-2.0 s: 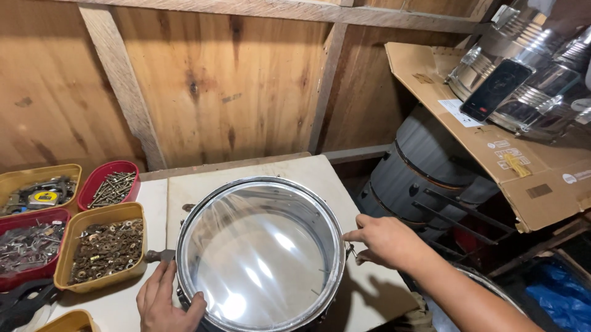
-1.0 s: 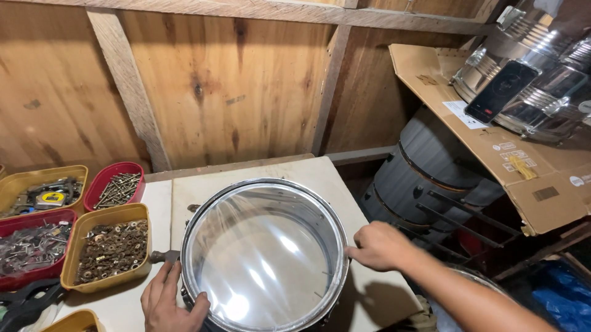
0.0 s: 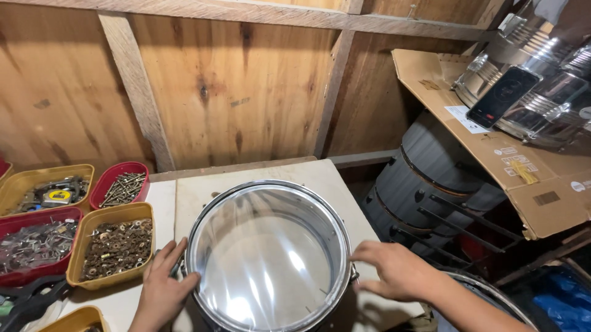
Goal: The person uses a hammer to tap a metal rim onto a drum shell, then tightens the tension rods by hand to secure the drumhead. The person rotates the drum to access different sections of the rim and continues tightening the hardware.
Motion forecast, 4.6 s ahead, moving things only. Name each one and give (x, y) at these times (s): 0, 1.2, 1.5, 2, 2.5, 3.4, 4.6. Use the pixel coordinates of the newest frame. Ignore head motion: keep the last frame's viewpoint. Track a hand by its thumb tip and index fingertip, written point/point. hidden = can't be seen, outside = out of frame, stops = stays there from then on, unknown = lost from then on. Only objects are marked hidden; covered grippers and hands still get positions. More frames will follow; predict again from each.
small metal drum key: (355, 273) hidden hidden hidden hidden (350, 264) (349, 259)
left hand: (197, 281)/(187, 242) (200, 238)/(208, 208) (200, 220)/(197, 204) (223, 313)/(183, 289) (247, 317)/(201, 289) (223, 304)/(183, 274) (223, 304)/(182, 273)
right hand: (358, 284)/(358, 265) (337, 316)/(347, 307) (329, 302)/(348, 312) (336, 314)/(334, 302) (324, 304)/(332, 303) (366, 265)/(347, 263) (351, 264)/(347, 253)

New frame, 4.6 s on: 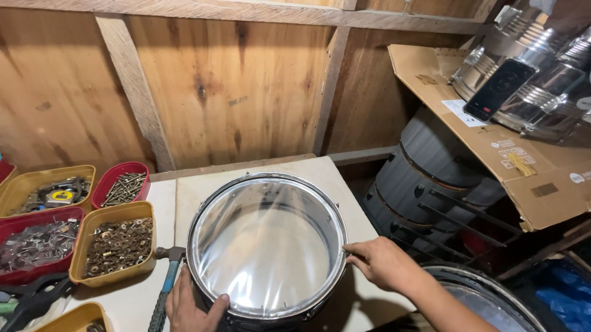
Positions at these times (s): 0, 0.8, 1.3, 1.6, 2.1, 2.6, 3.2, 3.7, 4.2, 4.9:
left hand: (226, 300)/(185, 270) (226, 301)/(187, 271) (226, 300)/(188, 270) (226, 299)/(188, 270) (226, 298)/(189, 269) (223, 296)/(187, 266) (216, 291)/(185, 258) (212, 284)/(189, 246) (208, 274)/(194, 234) (203, 264)/(198, 220)
right hand: (351, 259)/(346, 248) (374, 263)/(362, 256) (377, 268)/(352, 250) (377, 268)/(348, 257) (346, 260)/(365, 258) (356, 272)/(356, 253) (362, 280)/(343, 255) (346, 280)/(357, 274) (336, 285)/(356, 296) (320, 300)/(338, 307)

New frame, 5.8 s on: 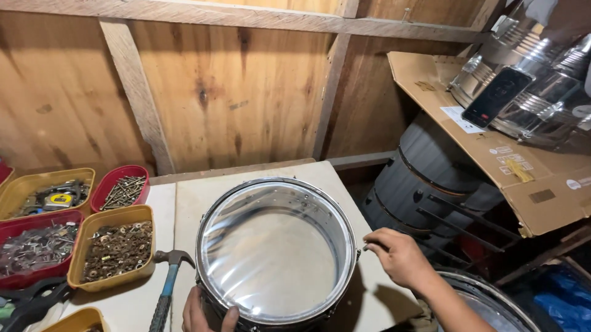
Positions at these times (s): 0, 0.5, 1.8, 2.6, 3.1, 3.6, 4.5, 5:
small metal drum key: (366, 246) (363, 243) hidden (348, 300) (350, 297) (353, 294) (349, 294) (347, 293)
left hand: (235, 310)/(199, 287) (250, 311)/(206, 290) (215, 287)/(193, 253) (208, 282)/(198, 248) (211, 281)/(198, 247) (209, 280)/(199, 249) (205, 279)/(195, 247) (203, 279)/(193, 247)
right hand: (371, 246)/(367, 240) (361, 253)/(364, 239) (377, 286)/(347, 279) (344, 311)/(361, 303) (363, 302)/(346, 295) (352, 285)/(358, 291) (362, 305)/(347, 294) (352, 291)/(353, 288)

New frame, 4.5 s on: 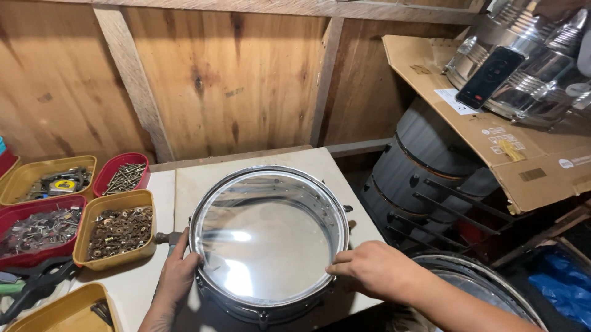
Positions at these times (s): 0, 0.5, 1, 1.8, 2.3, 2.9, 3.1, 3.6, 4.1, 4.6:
drum with clear head and chrome rim: (270, 238) (268, 237) (269, 237) (270, 238) (270, 239) (270, 239) (270, 238) (271, 242) (272, 233) (275, 224)
small metal drum key: (337, 271) (335, 270) hidden hidden (360, 225) (353, 223) (353, 224) (355, 228) (354, 238) (340, 265)
left hand: (199, 258)/(190, 228) (197, 258)/(188, 229) (198, 259)/(189, 230) (200, 258)/(189, 230) (200, 256)/(187, 239) (197, 260)/(187, 247) (197, 260)/(188, 247) (216, 277)/(184, 267) (210, 258)/(195, 231) (208, 212)/(203, 192)
right hand: (349, 281)/(335, 271) (339, 268)/(341, 265) (327, 274)/(351, 285) (330, 285)/(343, 283) (366, 235)/(360, 224) (372, 230)/(351, 219) (370, 230)/(349, 219) (361, 230)/(358, 211) (361, 243)/(348, 226) (348, 268)/(337, 252)

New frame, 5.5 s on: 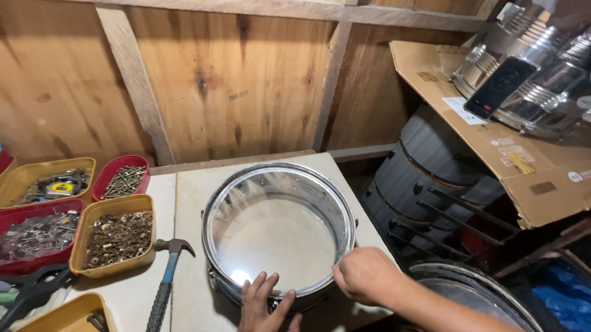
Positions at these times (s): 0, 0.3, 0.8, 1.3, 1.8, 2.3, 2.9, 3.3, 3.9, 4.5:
drum with clear head and chrome rim: (279, 231) (280, 232) (278, 232) (278, 235) (277, 234) (276, 235) (267, 238) stops
small metal drum key: hidden hidden hidden hidden hidden (334, 278) hidden hidden (355, 240) (345, 254)
left hand: (299, 317)/(294, 293) (297, 317)/(291, 294) (295, 318)/(289, 294) (295, 319)/(287, 297) (294, 318)/(287, 296) (293, 319)/(283, 299) (254, 310)/(248, 307) (253, 306)/(242, 306) stops
right hand: (335, 270)/(353, 277) (353, 277)/(338, 264) (339, 277)/(346, 275) (344, 291)/(331, 266) (338, 281)/(340, 272) (336, 301)/(334, 277) (316, 303)/(304, 292) (287, 300)/(304, 308) (360, 243)/(354, 236) (359, 252)/(342, 254)

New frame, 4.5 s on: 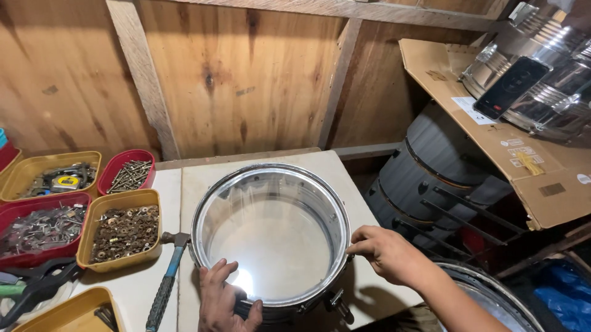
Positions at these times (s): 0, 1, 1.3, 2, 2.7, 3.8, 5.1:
left hand: (259, 301)/(246, 304) (260, 301)/(246, 304) (260, 301)/(246, 302) (259, 300)/(246, 302) (261, 301)/(246, 303) (235, 284)/(194, 270) (235, 284)/(203, 269)
right hand: (365, 252)/(348, 253) (345, 241)/(370, 270) (363, 261)/(368, 248) (356, 263)/(348, 248) (353, 238)/(365, 255) (353, 258)/(368, 251) (348, 249)/(368, 259)

